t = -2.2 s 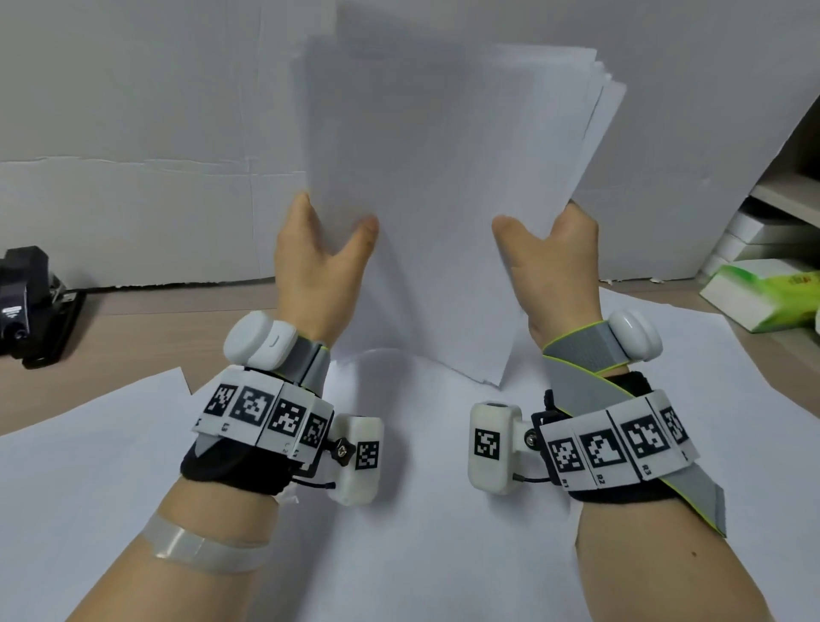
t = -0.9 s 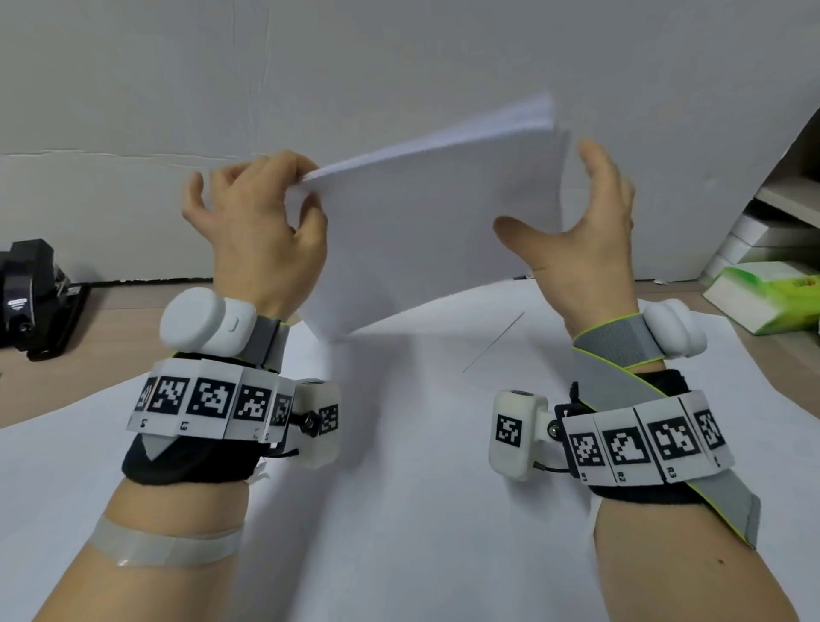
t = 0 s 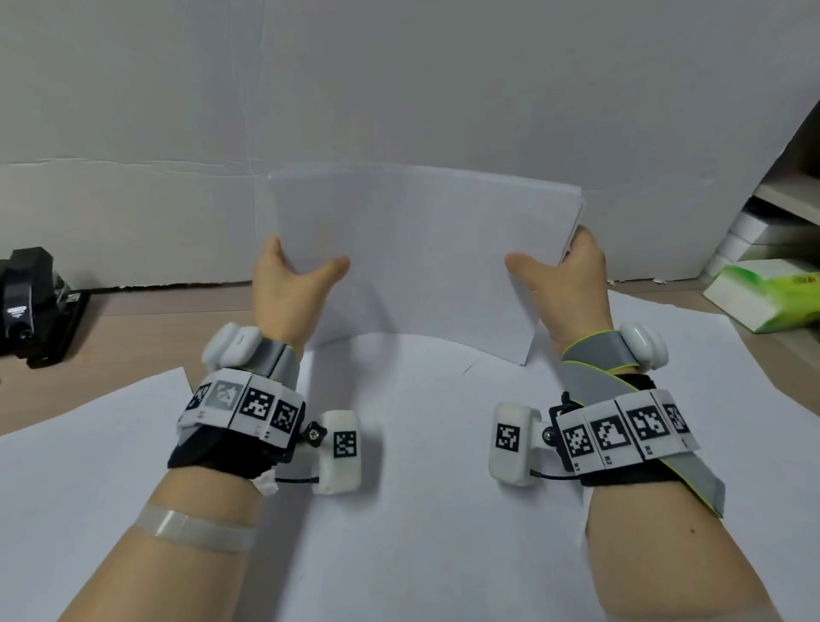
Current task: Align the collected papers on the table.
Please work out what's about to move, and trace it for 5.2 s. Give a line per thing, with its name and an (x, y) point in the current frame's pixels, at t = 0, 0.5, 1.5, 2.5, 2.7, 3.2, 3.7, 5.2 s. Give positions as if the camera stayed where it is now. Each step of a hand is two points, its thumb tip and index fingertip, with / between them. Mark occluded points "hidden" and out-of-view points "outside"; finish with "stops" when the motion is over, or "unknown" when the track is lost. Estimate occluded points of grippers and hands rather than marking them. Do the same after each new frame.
stack of white papers: (425, 257) (420, 259) (485, 242) (587, 299) (600, 355) (579, 374) (612, 412) (572, 402)
white paper sheet: hidden hidden hidden hidden hidden (731, 424) (747, 436) (593, 402)
left hand: (347, 257)/(317, 243) (342, 275)/(330, 253) (369, 274)/(374, 257) (436, 278)/(470, 305) (506, 347)/(518, 354) (522, 393)/(505, 382) (544, 409)/(559, 387) (528, 412)/(530, 365)
right hand: (512, 255)/(531, 233) (508, 261)/(519, 239) (604, 260)/(621, 248) (674, 355)/(661, 332) (701, 372)/(682, 360) (811, 457)/outside (777, 468)/outside (654, 361)/(637, 403)

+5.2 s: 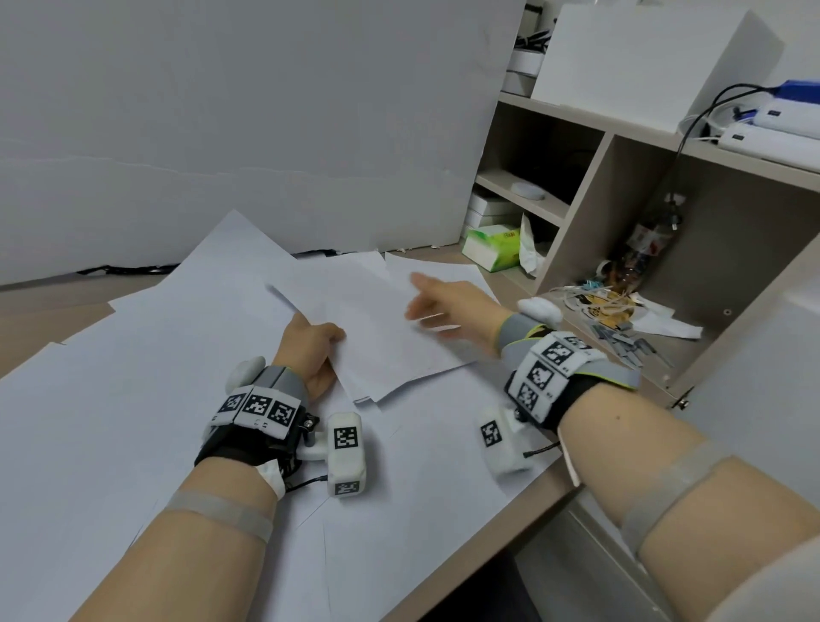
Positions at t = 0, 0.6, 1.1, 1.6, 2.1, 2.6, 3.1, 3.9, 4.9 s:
few white paper sheets: (448, 282) (448, 282) (448, 282) (465, 310) (460, 305) (457, 246) (454, 290) (473, 277) (489, 269)
left hand: (343, 340)/(341, 308) (346, 341)/(346, 312) (347, 341)/(346, 311) (345, 341)/(343, 310) (344, 341)/(345, 311) (342, 342)/(344, 316) (340, 342)/(341, 314) (337, 342)/(337, 309) (324, 314)/(334, 305)

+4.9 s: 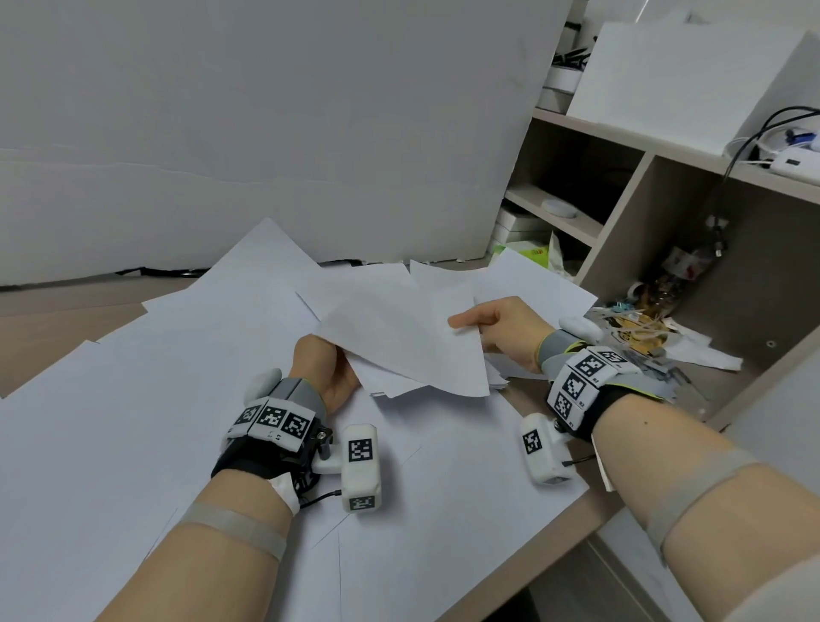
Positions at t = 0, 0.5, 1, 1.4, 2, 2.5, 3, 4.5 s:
stack of white papers: (391, 331) (396, 338) (411, 343) (407, 342) (414, 344) (444, 391) (420, 385) (430, 386)
few white paper sheets: (519, 285) (519, 285) (519, 285) (521, 304) (530, 285) (540, 377) (572, 408) (539, 360)
left hand: (349, 326)/(359, 317) (370, 353)/(370, 338) (371, 339)/(375, 325) (370, 341)/(373, 328) (372, 349)/(372, 338) (377, 392)/(376, 394) (373, 400)/(360, 398) (377, 397)/(353, 374)
right hand: (473, 339)/(455, 325) (501, 310)/(491, 287) (555, 312)/(558, 313) (551, 310)/(559, 316) (533, 261)/(524, 263) (532, 337)/(546, 316) (545, 363)/(546, 358) (526, 335)/(530, 331)

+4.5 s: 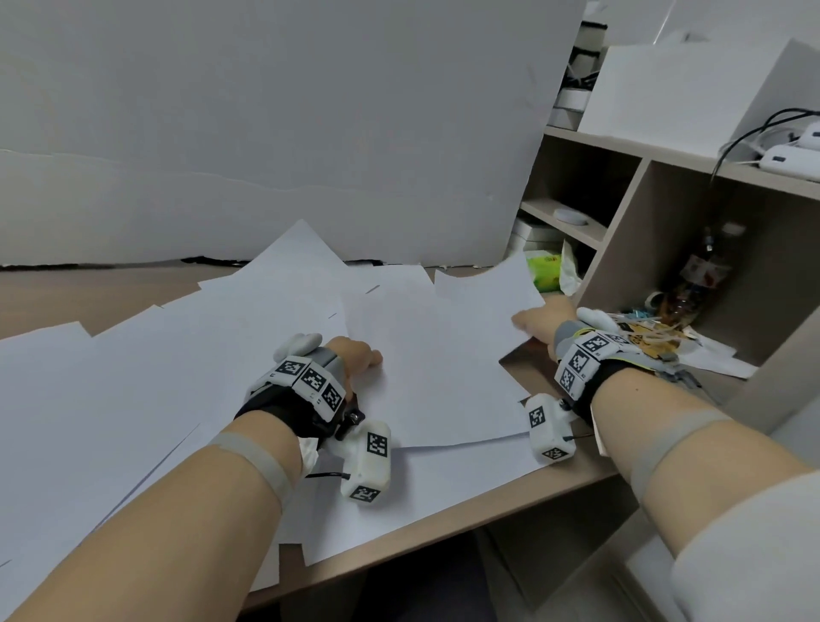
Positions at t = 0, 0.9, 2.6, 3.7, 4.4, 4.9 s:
stack of white papers: (423, 359) (357, 329) (395, 339) (438, 352) (432, 338) (430, 349)
few white paper sheets: (484, 308) (368, 312) hidden hidden hidden hidden
white paper sheet: (429, 485) (429, 485) (429, 485) (545, 464) (653, 241) (450, 318)
left hand: (373, 362)/(357, 346) (310, 309)/(325, 328) (327, 344)/(318, 341) (390, 362)/(388, 351) (388, 352)/(391, 344) (388, 350)/(395, 344)
right hand: (518, 323)/(525, 320) (373, 351)/(343, 356) (452, 401)/(480, 361) (609, 444)/(644, 434) (761, 153)/(757, 159) (503, 318)/(490, 314)

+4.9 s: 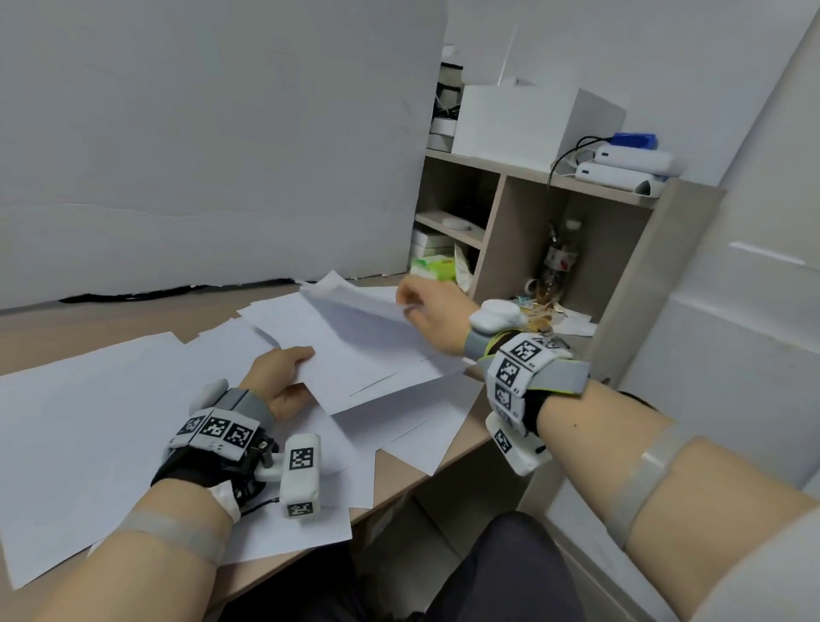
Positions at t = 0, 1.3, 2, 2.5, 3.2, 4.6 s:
stack of white papers: (352, 349) (314, 330) (311, 334) (334, 348) (339, 353) (322, 338)
white paper sheet: (429, 417) (415, 406) (427, 301) (385, 284) (344, 343) hidden
left hand: (313, 356)/(319, 349) (287, 357)/(280, 346) (288, 369)/(288, 357) (312, 370)/(314, 357) (316, 385)/(316, 374) (295, 370)/(284, 359)
right hand: (410, 310)/(399, 308) (448, 398)/(474, 383) (471, 208)/(472, 216) (341, 313)/(353, 311) (347, 397)/(344, 367) (460, 361)/(488, 347)

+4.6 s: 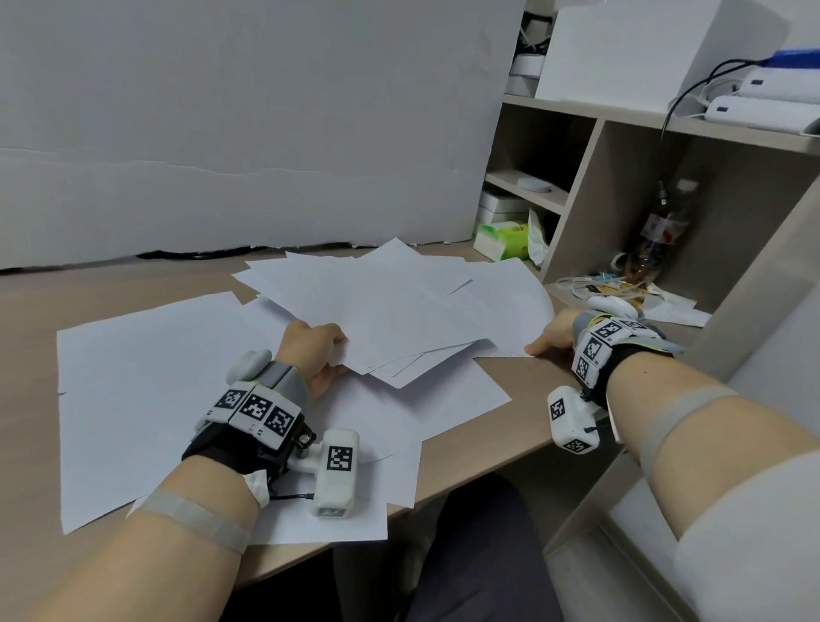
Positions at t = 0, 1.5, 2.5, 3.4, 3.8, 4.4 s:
stack of white papers: (372, 308) (335, 305) (358, 294) (358, 305) (357, 317) (359, 317)
white paper sheet: (506, 308) (339, 290) hidden hidden hidden hidden
white paper sheet: hidden (535, 315) (524, 324) (488, 267) (331, 269) (353, 315)
left hand: (341, 340)/(331, 328) (324, 332)/(336, 321) (340, 330)/(338, 308) (335, 337)/(329, 329) (332, 343)/(339, 330) (330, 347)/(330, 336)
right hand: (525, 344)/(560, 331) (384, 323)/(357, 333) (502, 360)/(546, 334) (518, 291)/(518, 300) (415, 315)/(391, 327) (436, 338)/(402, 322)

